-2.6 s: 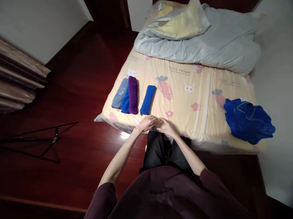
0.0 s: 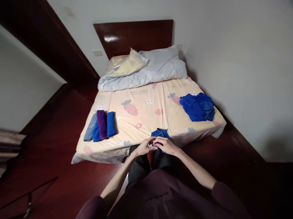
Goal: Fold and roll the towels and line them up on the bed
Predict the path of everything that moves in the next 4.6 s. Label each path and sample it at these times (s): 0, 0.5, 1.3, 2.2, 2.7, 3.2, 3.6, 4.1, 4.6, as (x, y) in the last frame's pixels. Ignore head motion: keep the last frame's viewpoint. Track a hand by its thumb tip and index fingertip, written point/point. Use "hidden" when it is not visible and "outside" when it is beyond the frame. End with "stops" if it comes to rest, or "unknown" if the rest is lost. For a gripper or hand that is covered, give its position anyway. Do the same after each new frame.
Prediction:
blue towel with green trim: (160, 135) (146, 161) (132, 166) (136, 131) (141, 141) (149, 124) (142, 98) (147, 118) (149, 120)
left hand: (158, 148)/(158, 141) (127, 159)/(122, 160) (71, 181)/(76, 179) (69, 138)/(69, 137) (70, 149)/(73, 147) (100, 111)/(96, 113) (81, 98)/(82, 98) (115, 129)/(116, 130) (120, 141)/(121, 141)
right hand: (154, 144)/(152, 146) (164, 147)/(165, 146) (169, 164)/(167, 166) (189, 113)/(189, 113) (196, 123)/(197, 122) (187, 97)/(187, 98) (194, 86)/(192, 83) (179, 119)/(177, 119) (181, 129)/(179, 130)

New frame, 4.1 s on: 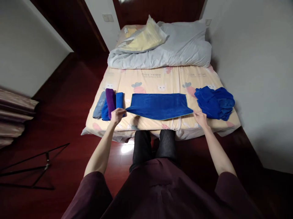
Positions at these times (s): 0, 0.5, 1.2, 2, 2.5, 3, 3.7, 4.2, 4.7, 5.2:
left hand: (125, 111)/(126, 113) (128, 124)/(128, 124) (144, 110)/(144, 105) (145, 115)/(144, 110) (145, 114)/(144, 110) (148, 113)/(146, 109) (140, 112)/(138, 108) (175, 112)/(175, 108) (137, 104)/(135, 100) (138, 104)/(136, 100)
right hand: (194, 113)/(191, 113) (191, 124)/(188, 124) (165, 110)/(164, 105) (154, 114)/(152, 110) (184, 113)/(184, 109) (183, 114)/(183, 110) (183, 114)/(183, 110) (184, 114)/(183, 110) (184, 114)/(183, 109) (171, 109)/(171, 105)

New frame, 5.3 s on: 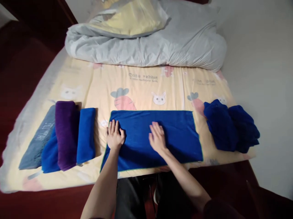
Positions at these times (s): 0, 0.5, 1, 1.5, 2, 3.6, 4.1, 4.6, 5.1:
left hand: (122, 129)/(118, 120) (122, 130)/(118, 121) (122, 130)/(118, 121) (122, 130)/(118, 120) (122, 129)/(118, 121) (118, 190)/(116, 176) (125, 217)/(122, 205) (155, 217)/(156, 205) (167, 185)/(166, 178)
right hand: (151, 134)/(150, 127) (178, 126)/(178, 119) (149, 130)/(148, 122) (185, 113)/(183, 109) (173, 136)/(174, 127) (190, 147)/(190, 139) (172, 208)/(170, 191) unknown

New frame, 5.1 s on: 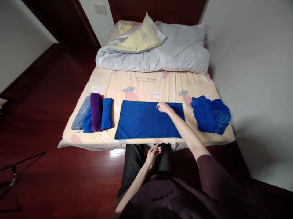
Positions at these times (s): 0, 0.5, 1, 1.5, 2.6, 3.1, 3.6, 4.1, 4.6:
blue towel with green trim: (151, 120) (151, 120) (152, 120) (152, 119) (147, 114) (153, 112) (166, 139) (154, 136) (148, 111)
left hand: (158, 146)/(158, 145) (154, 138)/(155, 138) (153, 139)/(155, 137) (152, 140)/(153, 140) (114, 120)/(113, 122) unknown
right hand: (159, 109)/(157, 109) (154, 103)/(153, 101) (153, 102)/(153, 102) (153, 100)/(152, 99) (173, 79)/(176, 81) (210, 93)/(213, 83) (245, 128)/(238, 114) (191, 118)/(193, 113) (175, 122)/(174, 122)

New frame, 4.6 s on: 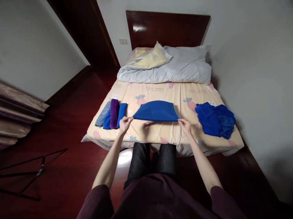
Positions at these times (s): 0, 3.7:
blue towel with green trim: (156, 111) (154, 127)
right hand: (178, 121)/(178, 121) (169, 112)/(170, 113)

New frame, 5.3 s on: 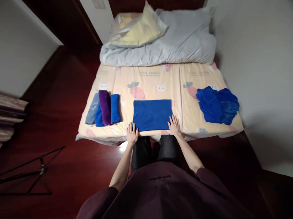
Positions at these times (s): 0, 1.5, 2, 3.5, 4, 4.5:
left hand: (138, 129)/(135, 123) (135, 131)/(132, 130) (136, 134)/(134, 132) (133, 127)/(132, 128) (133, 127)/(132, 129) (132, 125)/(133, 126)
right hand: (168, 122)/(169, 117) (172, 128)/(175, 128) (172, 132)/(172, 130) (172, 124)/(175, 128) (174, 124)/(176, 129) (174, 123)/(173, 125)

